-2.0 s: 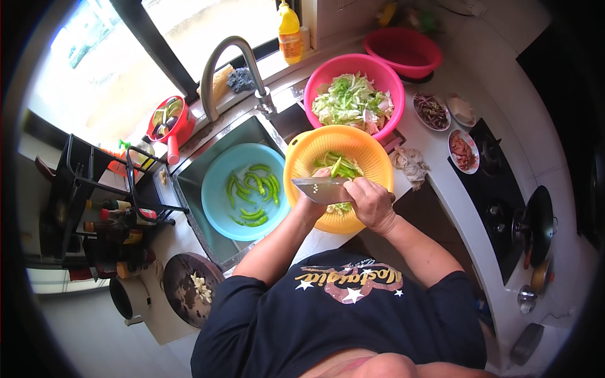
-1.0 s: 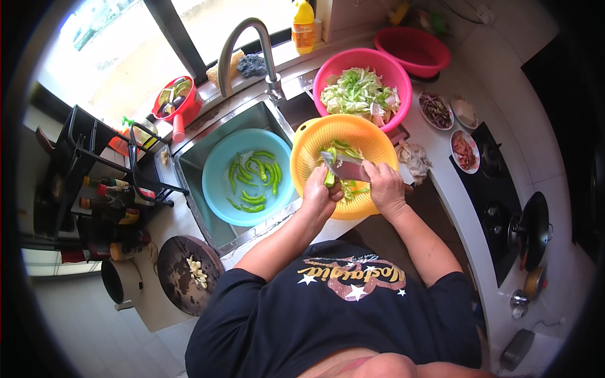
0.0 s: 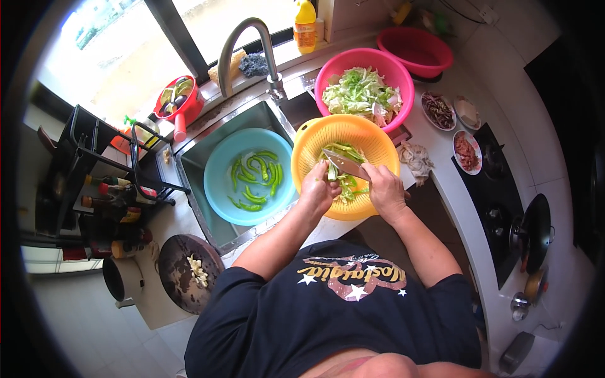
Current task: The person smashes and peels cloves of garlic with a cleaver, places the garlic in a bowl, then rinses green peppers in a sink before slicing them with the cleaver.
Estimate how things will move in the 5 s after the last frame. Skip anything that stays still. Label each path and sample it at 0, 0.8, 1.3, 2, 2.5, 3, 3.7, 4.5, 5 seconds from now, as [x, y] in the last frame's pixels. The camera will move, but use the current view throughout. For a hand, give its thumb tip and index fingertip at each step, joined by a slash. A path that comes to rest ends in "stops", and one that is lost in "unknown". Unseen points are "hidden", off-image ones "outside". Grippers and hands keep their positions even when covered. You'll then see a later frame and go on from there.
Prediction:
steel cleaver: [348, 165] [331, 200] [332, 191] [379, 157] [365, 151] [351, 149] [332, 188] [329, 202] [361, 167]
green pepper: hidden hidden hidden hidden hidden hidden [329, 160] [331, 169] [333, 196]
left hand: [325, 159]/[332, 163] [333, 166]/[333, 161] [325, 168]/[332, 165] [260, 158]/[256, 154] [264, 185]/[264, 183] [248, 184]/[248, 182] [320, 174]/[333, 162] [328, 175]/[343, 179] [335, 198]/[345, 193]
right hand: [366, 175]/[366, 169] [349, 197]/[350, 185] [353, 189]/[350, 177] [391, 176]/[387, 170] [378, 167]/[375, 162] [369, 170]/[362, 161] [354, 182]/[348, 168] [348, 198]/[345, 183] [374, 179]/[372, 167]

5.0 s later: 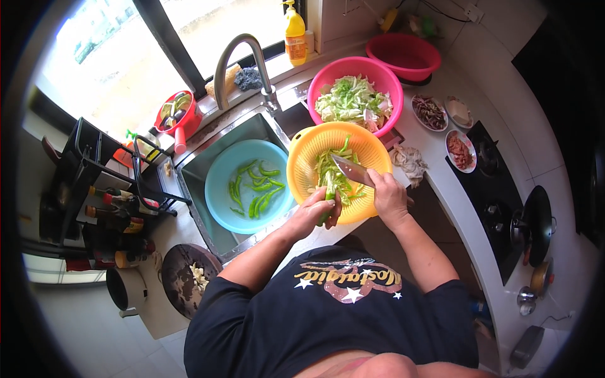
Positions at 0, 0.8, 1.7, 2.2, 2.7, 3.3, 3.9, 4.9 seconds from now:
steel cleaver: [354, 171] [340, 185] [351, 175] [337, 190] [326, 203] [354, 171] [332, 189] [344, 175]
green pepper: [328, 200] [329, 198] [334, 197] [339, 182] [330, 181] [327, 191] hidden [331, 180]
left hand: [330, 202]/[340, 197] [331, 187]/[334, 178] [331, 194]/[340, 185] [328, 188]/[338, 187] [322, 188]/[330, 182] [329, 195]/[333, 185] [323, 180]/[329, 178] [325, 172]/[333, 166]
right hand: [366, 182]/[364, 170] [359, 190]/[352, 178] [362, 186]/[356, 173] [351, 192]/[348, 179] [351, 198]/[347, 188] [377, 183]/[368, 176] [358, 190]/[353, 182] [354, 198]/[347, 192]

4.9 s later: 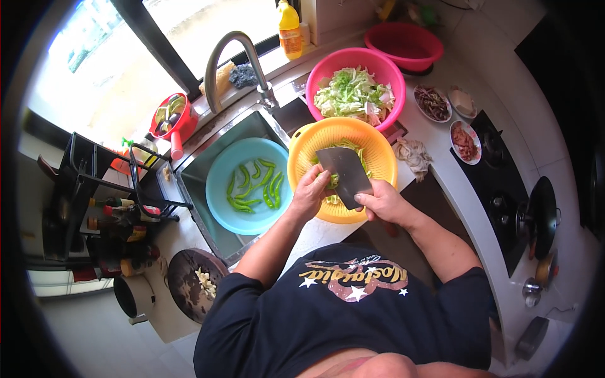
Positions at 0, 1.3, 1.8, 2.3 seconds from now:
steel cleaver: [346, 175] [349, 164] [345, 168] [340, 160]
green pepper: [333, 180] [325, 166] [328, 170] hidden
left hand: [326, 172]/[334, 165] [315, 150]/[323, 154] [322, 150]/[335, 151] [335, 151]/[337, 145]
right hand: [357, 199]/[350, 191] [364, 185]/[364, 180] [356, 189]/[357, 184] [345, 186]/[341, 183]

